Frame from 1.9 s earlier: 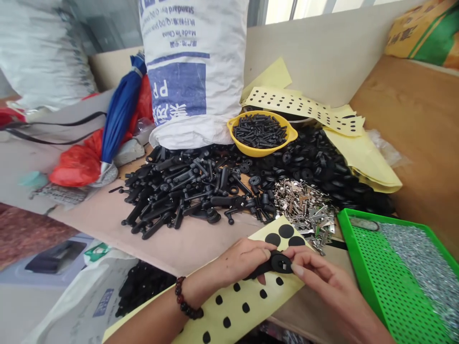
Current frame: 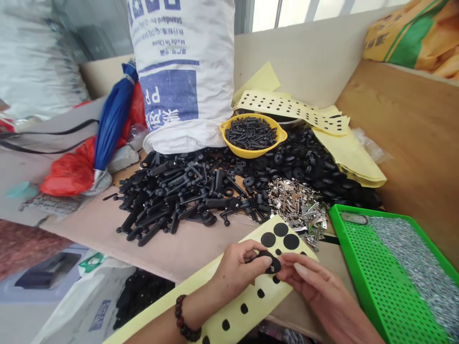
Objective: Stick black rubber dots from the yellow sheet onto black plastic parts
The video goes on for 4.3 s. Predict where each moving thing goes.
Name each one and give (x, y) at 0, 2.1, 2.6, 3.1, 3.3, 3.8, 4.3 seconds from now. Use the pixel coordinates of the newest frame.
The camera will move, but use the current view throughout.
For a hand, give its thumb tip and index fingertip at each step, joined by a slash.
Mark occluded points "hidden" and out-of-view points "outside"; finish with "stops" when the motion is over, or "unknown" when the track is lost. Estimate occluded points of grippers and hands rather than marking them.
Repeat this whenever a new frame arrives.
yellow backing sheet with black dots: (226, 296) (265, 275) (254, 265) (266, 266) (267, 270) (263, 268) (263, 265)
right hand: (297, 262)/(283, 259) (292, 269)/(283, 273) (306, 247)/(293, 236) (307, 252)/(295, 244) (310, 253)/(297, 244) (311, 251)/(297, 239) (311, 250)/(301, 243)

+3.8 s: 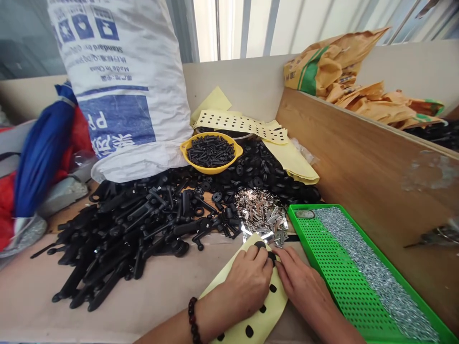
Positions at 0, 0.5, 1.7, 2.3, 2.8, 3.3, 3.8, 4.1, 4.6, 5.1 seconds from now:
yellow backing sheet with black dots: (240, 298) (242, 298) (225, 325) stops
black plastic arm part: (171, 248) (171, 248) (191, 245) (241, 265) (251, 277) (251, 279) (250, 282) stops
black rubber dot: (272, 257) (271, 258) (268, 268) (283, 269) (267, 276) (270, 280) (263, 281) stops
left hand: (266, 273)/(267, 268) (266, 273)/(267, 268) (187, 231)/(196, 228) (245, 286)/(243, 261) (250, 294)/(261, 271) (248, 292)/(262, 275) (246, 295)/(263, 276) (249, 290)/(263, 277) (254, 285)/(262, 277) (259, 287)/(261, 282)
right hand: (282, 260)/(269, 251) (281, 260)/(272, 254) (276, 272)/(276, 279) (289, 268)/(290, 279) (274, 270)/(283, 286) (276, 275)/(284, 287) (270, 277)/(280, 292) (269, 277)/(280, 292) (268, 276)/(278, 291) (267, 279)/(276, 295)

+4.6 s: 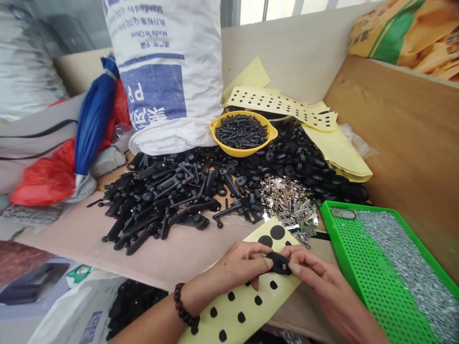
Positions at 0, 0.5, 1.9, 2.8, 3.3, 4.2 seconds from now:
yellow backing sheet with black dots: (237, 294) (237, 294) (237, 294) (237, 294) (237, 294) (225, 290)
black plastic arm part: (270, 262) (269, 263) (265, 259) (264, 282) (272, 288) hidden
black rubber dot: (280, 264) (278, 265) (269, 259) (276, 267) (277, 269) hidden
left hand: (271, 265)/(279, 261) (277, 268)/(278, 265) (275, 257)/(269, 252) (283, 259)/(275, 261) (291, 268)/(275, 263) (204, 288)/(211, 271)
right hand: (289, 261)/(297, 277) (287, 264)/(293, 279) (295, 265)/(280, 265) (292, 271)/(279, 265) (288, 268)/(280, 272) (278, 261)/(273, 261)

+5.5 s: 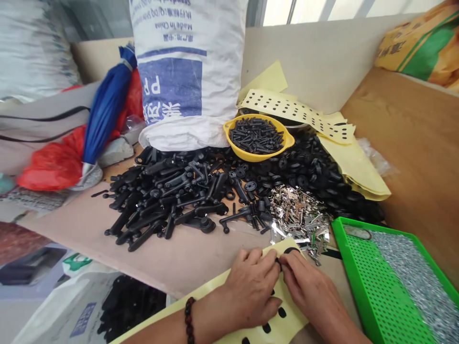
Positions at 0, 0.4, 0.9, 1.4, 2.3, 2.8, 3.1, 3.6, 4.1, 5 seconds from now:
yellow backing sheet with black dots: (233, 306) (233, 307) (242, 293) (226, 305) stops
black plastic arm part: (237, 216) (237, 216) (237, 216) (241, 208) (269, 261) (266, 269) (266, 269) (269, 271) stops
black rubber dot: (278, 262) (279, 263) (274, 269) (283, 270) (300, 269) (292, 276) (286, 276) (281, 276) stops
left hand: (282, 300)/(275, 274) (281, 302)/(274, 278) (270, 301)/(267, 285) (234, 218)/(242, 216) (259, 269)/(269, 265) (259, 284)/(272, 270) (256, 281)/(276, 273) (257, 281)/(280, 278) (260, 282)/(279, 281) (256, 281)/(280, 281)
right hand: (287, 265)/(279, 269) (288, 264)/(284, 272) (283, 275)/(282, 288) (296, 270)/(299, 284) (309, 272)/(301, 268) (303, 276)/(306, 292) (296, 277)/(304, 294) (291, 277)/(299, 292) (288, 277)/(296, 292) (289, 278)/(299, 294)

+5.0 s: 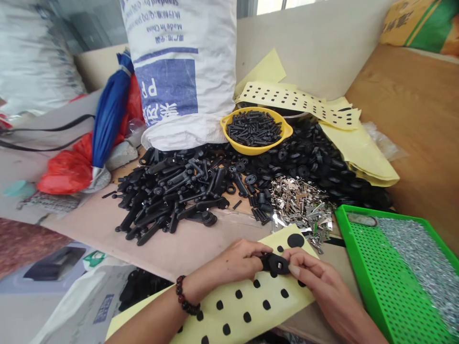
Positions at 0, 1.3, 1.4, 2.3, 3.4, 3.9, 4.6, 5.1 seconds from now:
black plastic arm part: (268, 262) (269, 262) (270, 263) (270, 262) (273, 264) (263, 285) hidden hidden
black rubber dot: (279, 265) (277, 265) (277, 265) (276, 265) (277, 265) (268, 281) hidden hidden
left hand: (256, 269)/(279, 269) (261, 265)/(278, 270) (263, 266)/(278, 269) (267, 262)/(275, 265) (281, 257)/(277, 257) (283, 309)/(281, 276) (195, 287)/(202, 268) (289, 287)/(281, 272)
right hand: (288, 264)/(298, 280) (285, 263)/(293, 278) (284, 262)/(294, 278) (285, 264)/(292, 277) (298, 265)/(289, 270) (278, 277)/(263, 265) (288, 285)/(279, 276) (301, 252)/(290, 243)

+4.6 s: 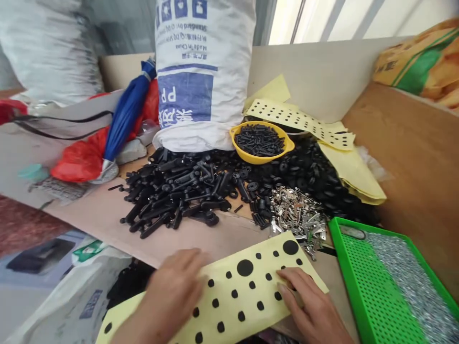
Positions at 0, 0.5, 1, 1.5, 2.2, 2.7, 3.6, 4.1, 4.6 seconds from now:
yellow backing sheet with black dots: (226, 296) (230, 289) (238, 293) (239, 293) (242, 293) (242, 296) (233, 288) (238, 280) (238, 280)
black plastic arm part: (205, 217) (205, 217) (205, 217) (205, 217) (205, 217) (205, 217) (205, 217) (194, 214) (227, 220)
black rubber dot: (290, 247) (290, 247) (287, 254) (289, 254) (288, 254) (287, 255) (288, 267) (285, 269) (282, 270)
left hand: (196, 279)/(203, 263) (284, 289)/(276, 275) (285, 299)/(284, 270) (289, 299)/(284, 264) (294, 302)/(284, 262) (292, 300)/(283, 260) (225, 233)/(232, 224) (206, 224)/(219, 220) (222, 225)/(234, 216)
right hand: (283, 286)/(275, 278) (297, 256)/(287, 248) (298, 258)/(286, 253) (298, 255)/(290, 253) (295, 255)/(290, 258) (295, 257)/(290, 259) (294, 273)/(289, 272) unknown

